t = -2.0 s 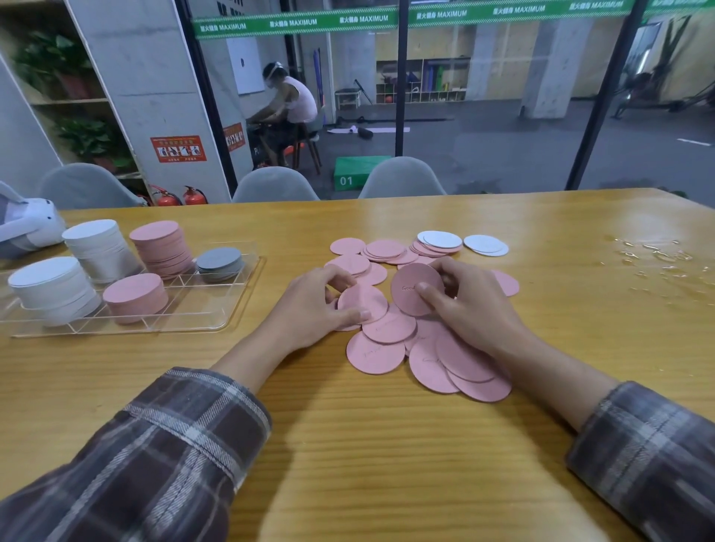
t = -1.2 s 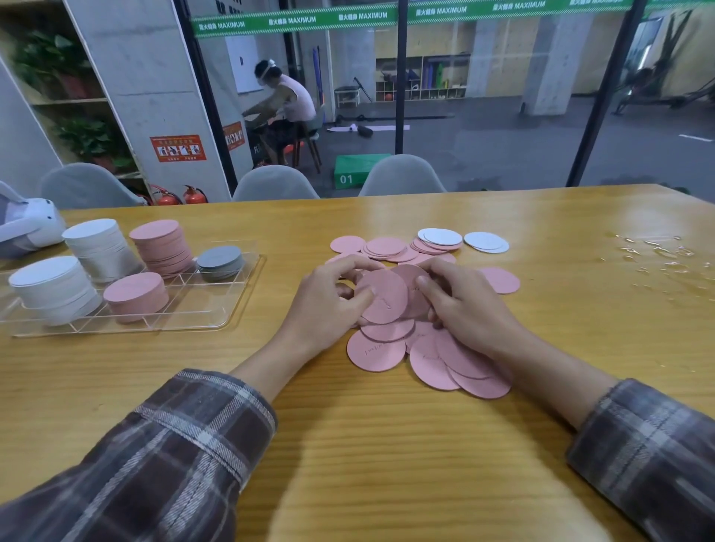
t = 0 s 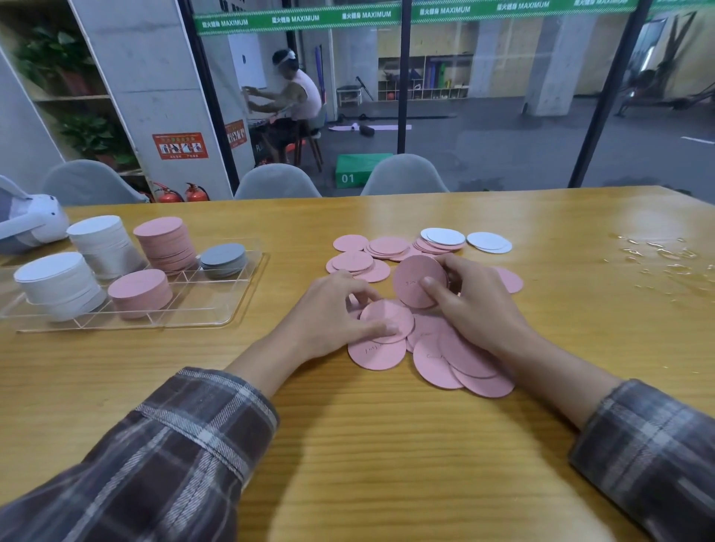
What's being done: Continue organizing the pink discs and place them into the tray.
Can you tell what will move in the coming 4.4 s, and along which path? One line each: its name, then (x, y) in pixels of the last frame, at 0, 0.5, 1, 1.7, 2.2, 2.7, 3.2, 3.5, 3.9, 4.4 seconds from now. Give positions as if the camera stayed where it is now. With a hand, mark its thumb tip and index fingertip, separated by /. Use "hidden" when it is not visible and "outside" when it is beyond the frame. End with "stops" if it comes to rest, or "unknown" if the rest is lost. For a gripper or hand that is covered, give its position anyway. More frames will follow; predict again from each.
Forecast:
stack of pink discs: (420, 282) (414, 291) (407, 296) (407, 293) (406, 299) (401, 298) (413, 291) (400, 298) (397, 297) (436, 280)
pink disc: (387, 321) (395, 300) (400, 298) hidden hidden hidden hidden hidden hidden hidden
pink disc: (377, 349) (377, 349) (377, 349) (374, 341) (385, 308) (398, 305) hidden hidden hidden hidden
pink disc: hidden hidden hidden hidden (353, 314) (353, 314) (352, 312) (371, 305) (390, 304) hidden
left hand: (396, 328)/(383, 304) (389, 299)/(385, 277) (385, 301)/(388, 275) (381, 339)/(380, 313) (375, 300)/(376, 282) (358, 295)/(360, 280) (354, 304)/(349, 287) (375, 293)/(376, 281) (397, 291)/(381, 280) (424, 316)/(416, 310)
right hand: (427, 277)/(425, 278) (427, 277)/(414, 286) (410, 293)/(403, 282) (417, 285)/(409, 285) (414, 281)/(392, 282) (406, 293)/(399, 285) (419, 283)/(412, 280) (409, 288)/(396, 290) (396, 298)/(382, 280) (440, 277)/(440, 276)

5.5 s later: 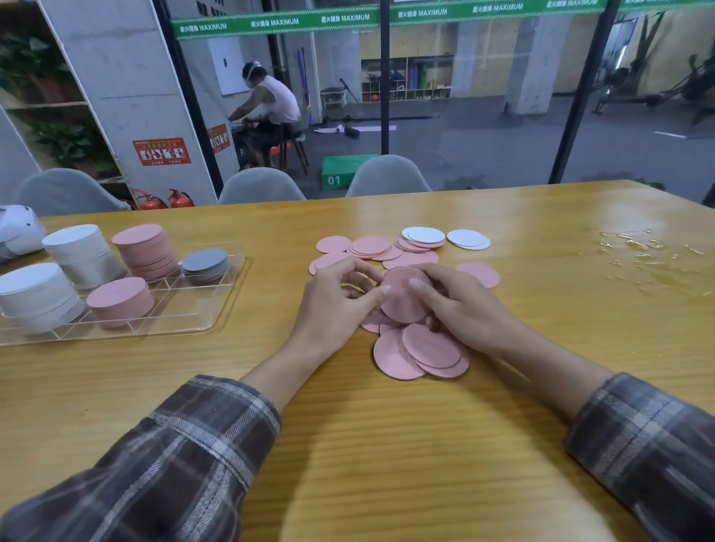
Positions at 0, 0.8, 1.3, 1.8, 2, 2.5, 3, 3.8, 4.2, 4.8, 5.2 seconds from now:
stack of pink discs: (408, 293) (416, 288) (411, 293) (422, 287) (422, 288) (416, 281) (405, 296) (413, 290) (405, 297) (404, 297) (414, 290)
pink disc: (431, 345) (406, 329) (404, 295) hidden hidden hidden hidden hidden hidden hidden hidden
pink disc: (441, 356) (441, 356) (441, 356) (436, 354) (425, 350) (395, 310) (397, 302) hidden hidden hidden hidden
pink disc: (400, 354) (400, 354) (400, 354) (400, 354) (400, 354) (400, 354) (400, 354) (385, 324) (392, 309) (394, 302) hidden
left hand: (387, 292)/(380, 283) (397, 318)/(392, 310) (384, 295)/(374, 298) (436, 356)/(419, 330) (423, 350)/(418, 323) (392, 306)/(391, 280) (388, 297)/(385, 276) (386, 306)/(385, 293) (395, 291)/(388, 278) (385, 281)/(379, 281) (397, 343)/(390, 325)
right hand: (414, 279)/(402, 282) (426, 279)/(417, 272) (422, 269)/(410, 284) (427, 278)/(426, 281) (428, 278)/(422, 277) (427, 273)/(430, 288) (407, 292)/(395, 278) (424, 280)/(410, 286) (404, 295)/(393, 271) (407, 292)/(393, 280) (420, 284)/(411, 284)

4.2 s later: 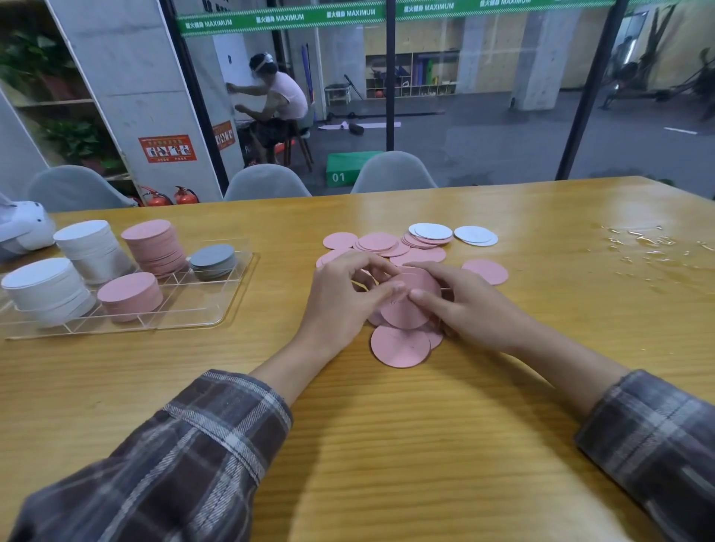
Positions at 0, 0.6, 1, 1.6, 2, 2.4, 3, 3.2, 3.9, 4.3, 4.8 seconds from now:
stack of pink discs: (413, 293) (412, 293) (423, 286) (416, 289) (421, 282) (427, 283) (420, 287) (414, 289) (428, 282) (425, 282) (415, 289)
pink disc: (400, 343) (400, 343) (394, 342) (409, 296) hidden hidden hidden hidden hidden hidden hidden
pink disc: (425, 331) (425, 331) (425, 331) (425, 331) (425, 331) (409, 335) (408, 300) (407, 292) hidden hidden hidden
pink disc: hidden (386, 315) (386, 315) (386, 315) (386, 315) (386, 315) (386, 315) (386, 315) (386, 312) (400, 293) (414, 297)
left hand: (403, 287)/(397, 274) (393, 277)/(387, 276) (406, 339)/(398, 321) (393, 287)/(381, 287) (409, 314)/(392, 306) (405, 330)/(403, 314) (388, 298)/(387, 285) (383, 294)/(381, 284) (385, 314)/(378, 294) (382, 297)/(373, 284) (399, 292)/(382, 286)
right hand: (412, 290)/(401, 267) (415, 288)/(401, 275) (429, 279)/(419, 280) (425, 270)/(405, 277) (427, 277)/(414, 268) (433, 274)/(420, 272) (432, 275)/(414, 285) (422, 272)/(405, 277) (429, 273)/(420, 265) (428, 273)/(420, 283) (414, 287)/(404, 269)

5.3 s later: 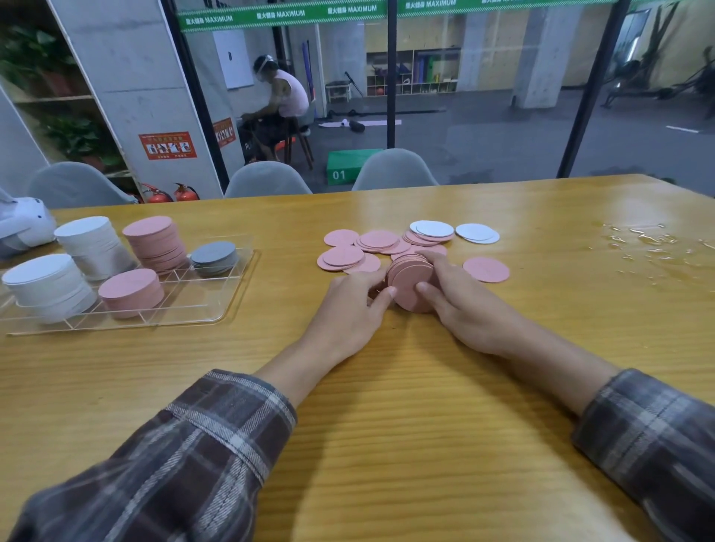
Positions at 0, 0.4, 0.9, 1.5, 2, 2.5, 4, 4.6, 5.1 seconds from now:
stack of pink discs: (412, 283) (428, 276) (427, 275) (433, 274) (434, 272) (428, 274) (428, 277) (424, 279) (414, 286)
pink disc: (379, 237) (379, 237) (381, 237) (381, 266) (378, 297) (378, 293) hidden hidden hidden
pink disc: hidden hidden hidden hidden hidden hidden (376, 296) (391, 290) (409, 293)
pink disc: hidden hidden hidden (395, 270) (396, 308) stops
pink disc: (341, 238) (341, 238) (340, 235) (339, 260) (341, 283) (341, 283) (341, 283) (341, 283) hidden
pink disc: (363, 264) (363, 264) (366, 263) (357, 294) (345, 330) stops
pink disc: (343, 256) (343, 256) (350, 255) (343, 286) (337, 301) (331, 317) stops
left hand: (393, 287)/(404, 291) (352, 269)/(350, 254) (381, 256)/(375, 232) (377, 288)/(380, 261) (377, 304)/(375, 296) (365, 294)/(370, 277) (365, 288)/(360, 277) (371, 287)/(373, 273) (392, 288)/(383, 280)
right hand: (419, 284)/(413, 259) (433, 271)/(429, 252) (430, 269)/(425, 249) (435, 268)/(431, 252) (440, 266)/(434, 256) (435, 267)/(422, 247) (433, 271)/(425, 246) (430, 271)/(412, 252) (412, 282)/(410, 249)

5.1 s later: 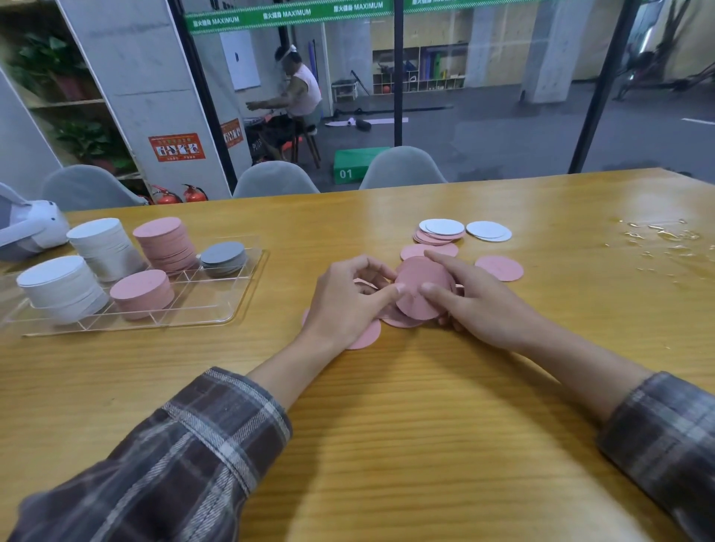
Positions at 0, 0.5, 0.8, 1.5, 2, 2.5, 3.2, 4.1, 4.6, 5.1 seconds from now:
stack of pink discs: (426, 286) (432, 281) (443, 274) (442, 277) (443, 276) (442, 274) (428, 285) (440, 278) (430, 281) (450, 269)
pink disc: hidden (367, 300) (367, 298) (405, 290) (407, 305) (399, 303) (421, 292) hidden hidden hidden
pink disc: hidden (387, 301) (387, 301) (387, 301) (387, 301) (387, 301) (387, 301) (406, 289) (423, 292) hidden
left hand: (402, 288)/(394, 280) (386, 307)/(374, 279) (389, 310)/(376, 279) (385, 283)/(382, 280) (385, 295)/(387, 291) (378, 293)/(385, 281) (401, 283)/(399, 271) (395, 287)/(396, 278) (414, 292)/(400, 276) (405, 306)/(396, 303)
right hand: (423, 282)/(421, 248) (434, 282)/(431, 237) (447, 271)/(443, 235) (444, 273)/(437, 236) (445, 272)/(436, 238) (445, 268)/(439, 232) (425, 276)/(420, 251) (443, 267)/(432, 236) (431, 276)/(427, 239) (455, 258)/(453, 229)

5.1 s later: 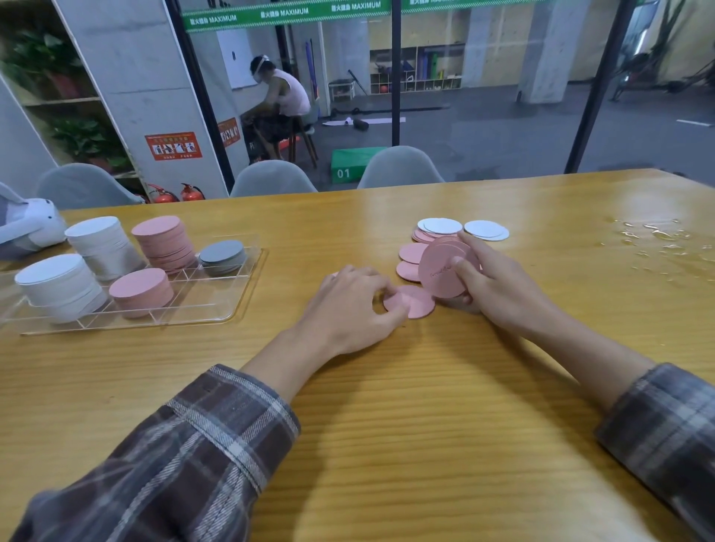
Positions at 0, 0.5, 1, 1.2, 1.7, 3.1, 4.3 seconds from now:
stack of pink discs: (448, 267) (438, 276) (422, 287) (424, 286) (426, 285) (419, 290) (417, 292)
pink disc: (343, 284) (343, 284) (343, 284) (343, 284) (363, 290) (413, 297) hidden
pink disc: (338, 316) (338, 316) (338, 316) (338, 316) (338, 316) (338, 316) (393, 309)
left hand: (404, 304)/(395, 301) (396, 299)/(411, 273) (396, 280)/(399, 262) (352, 272)/(359, 263) (350, 291)/(358, 284) (400, 289)/(391, 286) (394, 292)/(390, 275)
right hand: (454, 256)/(452, 228) (444, 266)/(436, 234) (422, 282)/(423, 242) (427, 279)/(424, 239) (429, 276)/(427, 237) (415, 295)/(423, 242) (411, 305)/(412, 250)

